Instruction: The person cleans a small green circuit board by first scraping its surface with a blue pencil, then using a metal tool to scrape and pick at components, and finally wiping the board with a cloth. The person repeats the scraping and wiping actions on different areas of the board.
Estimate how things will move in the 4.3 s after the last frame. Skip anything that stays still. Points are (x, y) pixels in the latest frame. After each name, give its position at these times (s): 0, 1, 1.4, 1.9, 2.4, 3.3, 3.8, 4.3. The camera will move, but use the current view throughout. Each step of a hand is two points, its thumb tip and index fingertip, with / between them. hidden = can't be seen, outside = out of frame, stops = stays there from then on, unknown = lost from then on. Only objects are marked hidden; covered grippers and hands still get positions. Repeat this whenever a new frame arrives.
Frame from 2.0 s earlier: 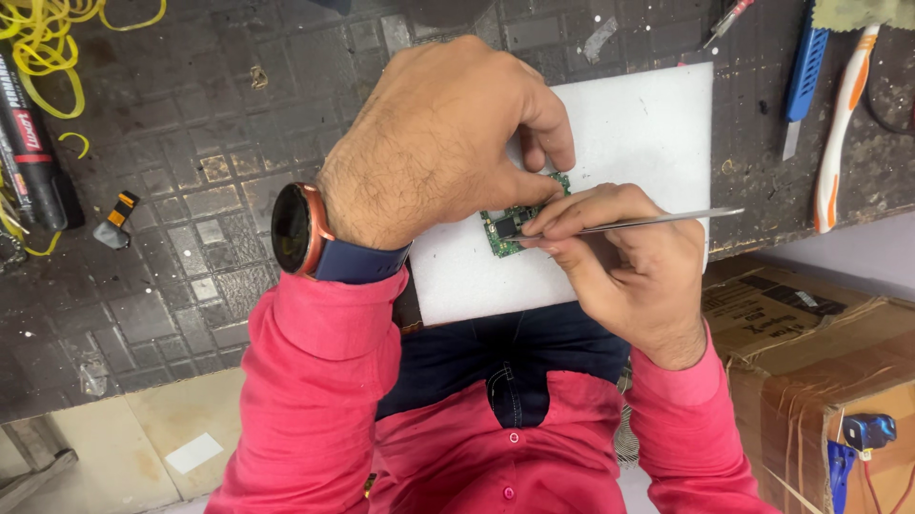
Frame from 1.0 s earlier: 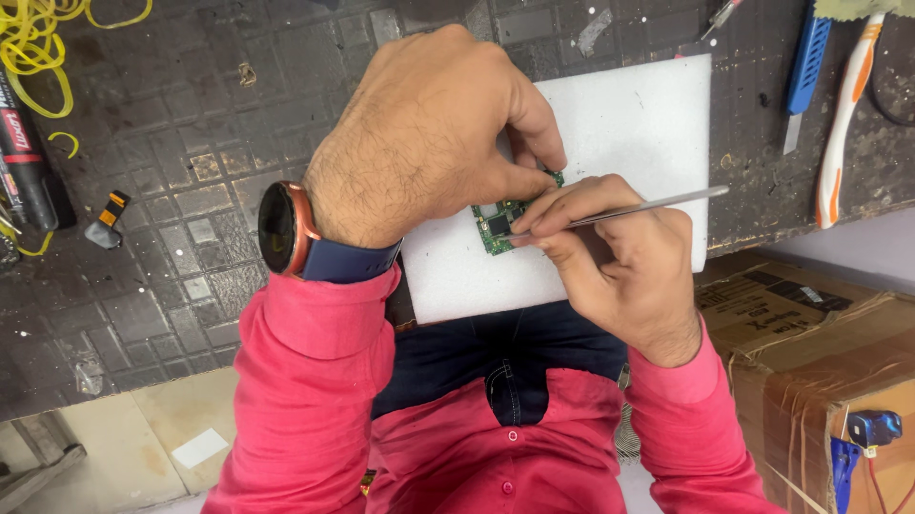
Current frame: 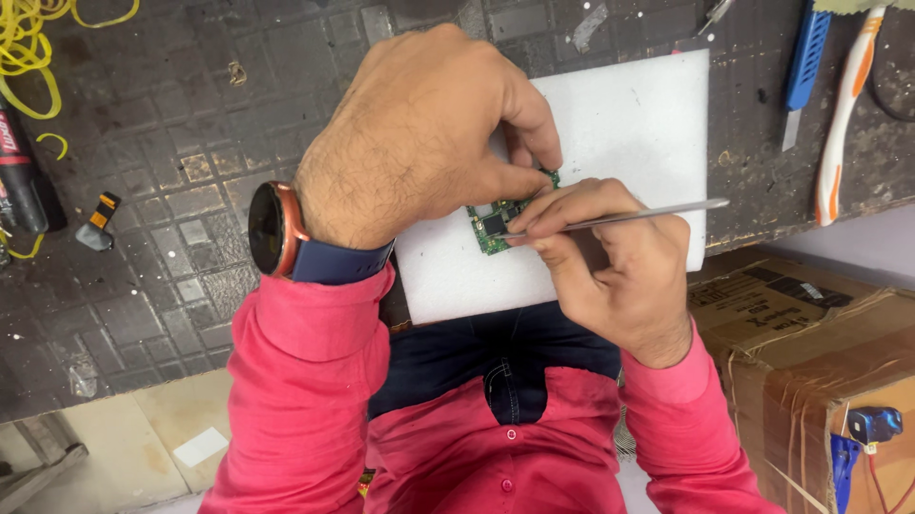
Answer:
small green circuit board: (509, 211) (521, 191) (529, 203) (523, 216) (523, 200) stops
metal tweezers: (613, 218) (757, 169) (752, 174) (735, 168) (694, 168) (687, 193) stops
left hand: (529, 176)/(537, 152) (547, 201)/(554, 150) (533, 180)/(542, 161) (532, 183)/(545, 171) (529, 209)/(545, 144) (532, 213)/(543, 140) (527, 211)/(537, 145) (528, 217)/(531, 148)
right hand: (530, 225)/(540, 221) (711, 176)/(684, 159) (710, 179)/(676, 164) (693, 174)/(693, 160) (619, 186)/(634, 182) (598, 203)/(627, 193) (600, 202)/(628, 199) (607, 205)/(628, 199)

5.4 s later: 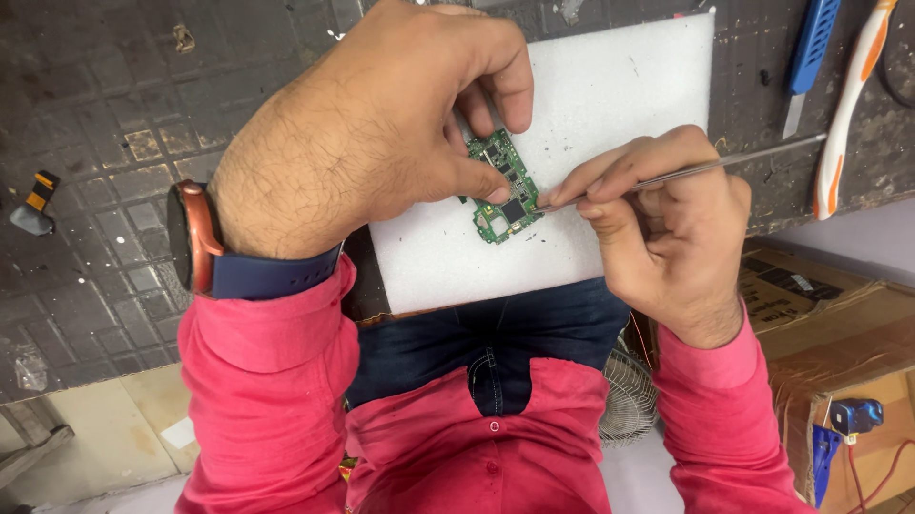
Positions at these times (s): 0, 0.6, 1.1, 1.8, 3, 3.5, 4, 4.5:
metal tweezers: (681, 173) (708, 153) (689, 162) (677, 170) (678, 176) (678, 178) (671, 175) (672, 184)
right hand: (586, 182)/(613, 184) (610, 176)/(649, 152) (565, 188)/(609, 164) (554, 188)/(595, 171) (559, 194)/(596, 185) stops

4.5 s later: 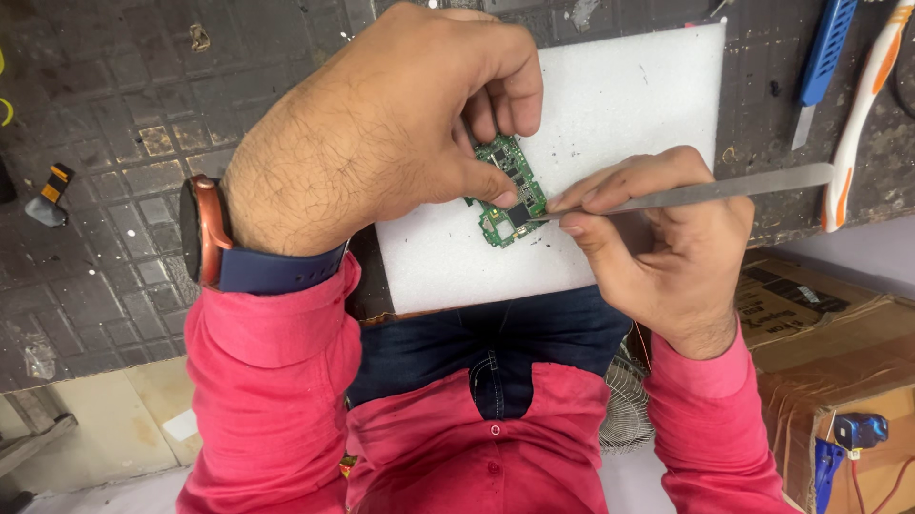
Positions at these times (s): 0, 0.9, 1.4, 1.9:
left hand: (518, 199)/(517, 119) (516, 197)/(518, 118) (514, 193)/(515, 105) (510, 191)/(514, 98)

